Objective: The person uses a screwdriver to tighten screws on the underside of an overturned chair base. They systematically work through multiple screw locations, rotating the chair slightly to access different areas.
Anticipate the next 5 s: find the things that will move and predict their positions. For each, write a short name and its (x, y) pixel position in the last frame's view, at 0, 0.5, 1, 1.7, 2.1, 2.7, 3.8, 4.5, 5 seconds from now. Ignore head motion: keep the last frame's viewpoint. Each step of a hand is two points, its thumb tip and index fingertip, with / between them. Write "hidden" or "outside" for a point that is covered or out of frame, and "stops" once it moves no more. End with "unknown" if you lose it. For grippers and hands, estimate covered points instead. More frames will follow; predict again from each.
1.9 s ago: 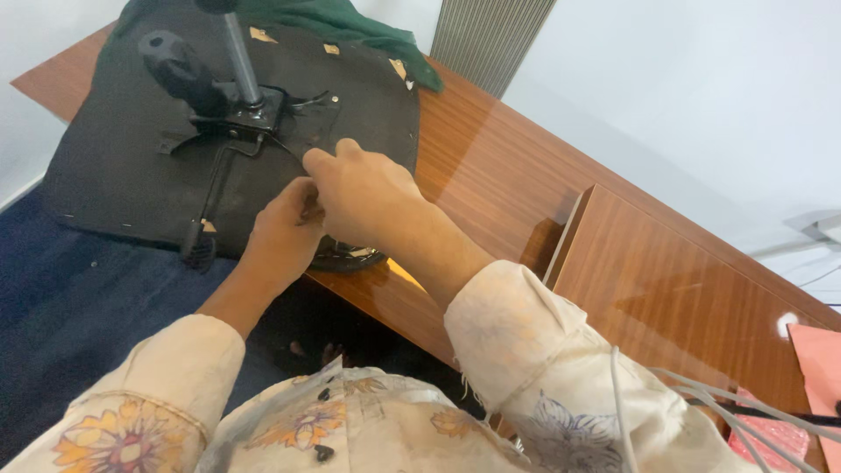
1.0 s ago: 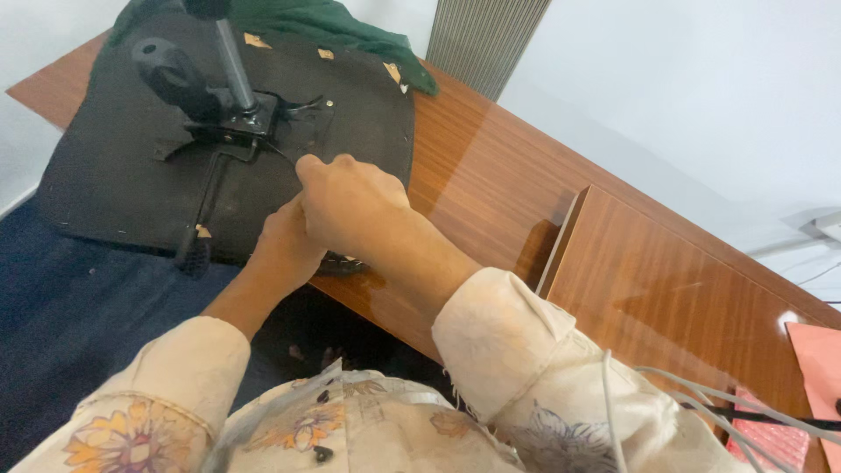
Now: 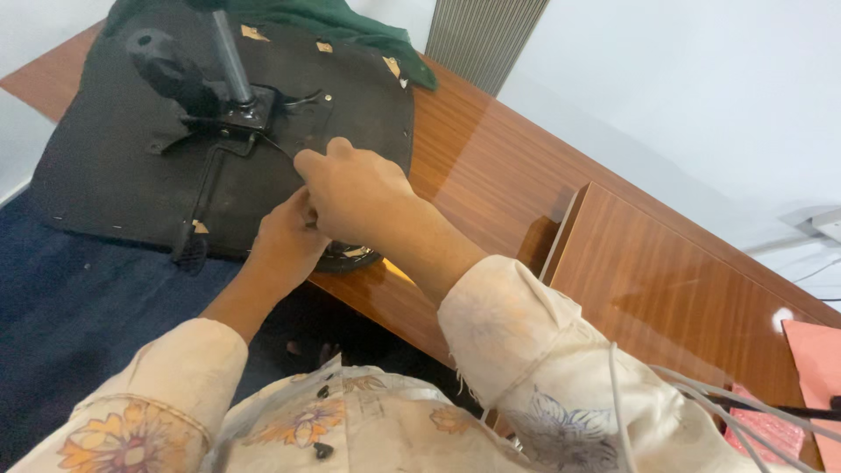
right hand: (319, 220)/(317, 182) (323, 224)/(311, 186) (321, 224)/(314, 188) (308, 226)/(300, 192) (303, 201)/(324, 180) (294, 200)/(317, 185) (326, 227)/(313, 193) (316, 231)/(305, 196) (324, 222)/(312, 186)

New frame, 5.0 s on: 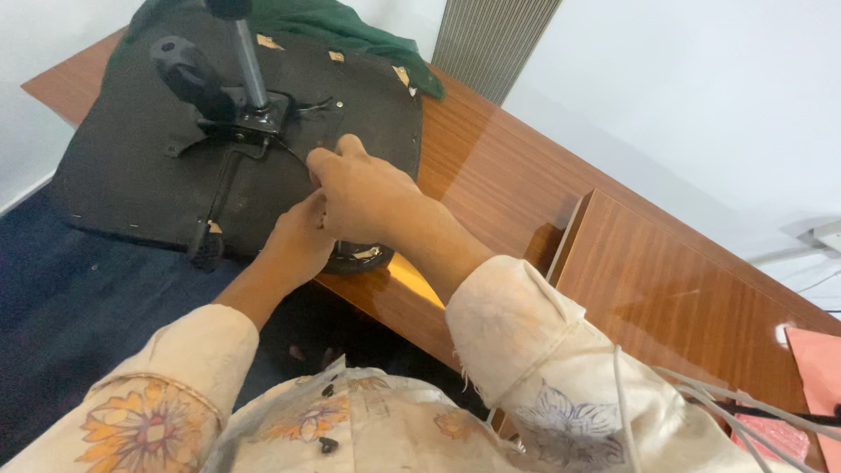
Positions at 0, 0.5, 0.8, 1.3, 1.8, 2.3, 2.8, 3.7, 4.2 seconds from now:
right hand: (334, 221)/(324, 186) (311, 202)/(328, 180) (320, 213)/(314, 191) (322, 214)/(297, 189) (324, 204)/(300, 169) (312, 202)/(307, 182) (303, 195)/(316, 176) (321, 229)/(314, 198) (333, 230)/(318, 192)

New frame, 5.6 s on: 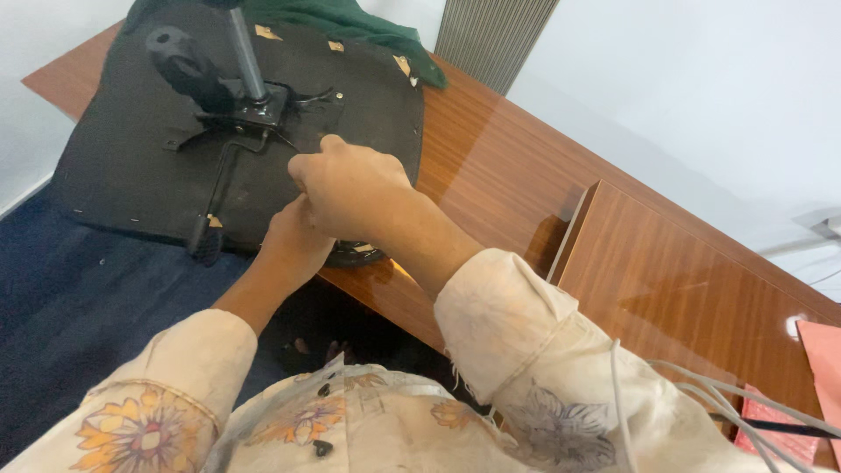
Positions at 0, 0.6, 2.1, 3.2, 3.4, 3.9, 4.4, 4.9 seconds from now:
right hand: (320, 213)/(311, 187) (323, 212)/(312, 190) (308, 202)/(313, 177) (323, 217)/(313, 182) (303, 199)/(306, 174) (308, 189)/(312, 168) (315, 196)/(322, 181) (323, 204)/(318, 181)

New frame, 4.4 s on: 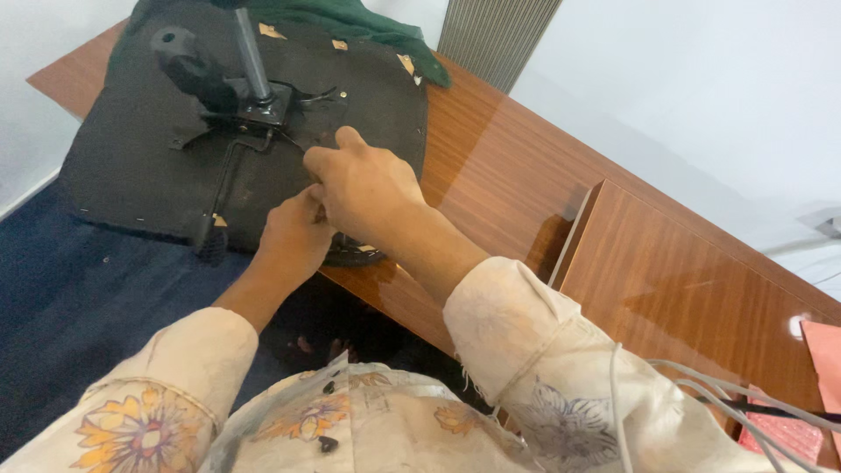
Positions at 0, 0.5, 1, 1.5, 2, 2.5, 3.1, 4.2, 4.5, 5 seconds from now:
black-handled screwdriver: hidden (336, 224) (337, 222) (336, 222) hidden hidden hidden (335, 211) (336, 213) (333, 195)
right hand: (317, 195)/(324, 180) (325, 203)/(319, 180) (332, 210)/(322, 180) (325, 219)/(318, 186) (325, 217)/(316, 174) (317, 199)/(324, 174) (312, 199)/(325, 169) (323, 200)/(330, 178) stops

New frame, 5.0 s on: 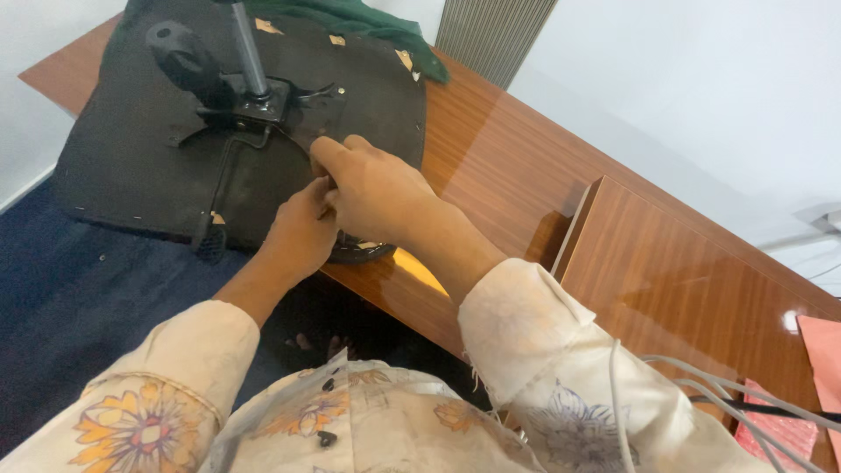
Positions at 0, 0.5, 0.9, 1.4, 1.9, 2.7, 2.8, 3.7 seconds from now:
black-handled screwdriver: (332, 192) (338, 193) (352, 173) (420, 150) (428, 207) (418, 208) (420, 207) (352, 81)
left hand: (338, 200)/(339, 196) (348, 210)/(346, 198) (356, 215)/(351, 202) (283, 230)/(271, 232) (206, 209)/(233, 227) (180, 216)/(190, 227) (186, 214)/(196, 227) (264, 250)/(241, 246)
right hand: (327, 200)/(324, 176) (339, 204)/(334, 173) (337, 175)/(357, 165) (446, 160)/(438, 166) (419, 214)/(422, 214) (410, 222)/(409, 222) (409, 222)/(409, 222) (329, 57)/(362, 23)

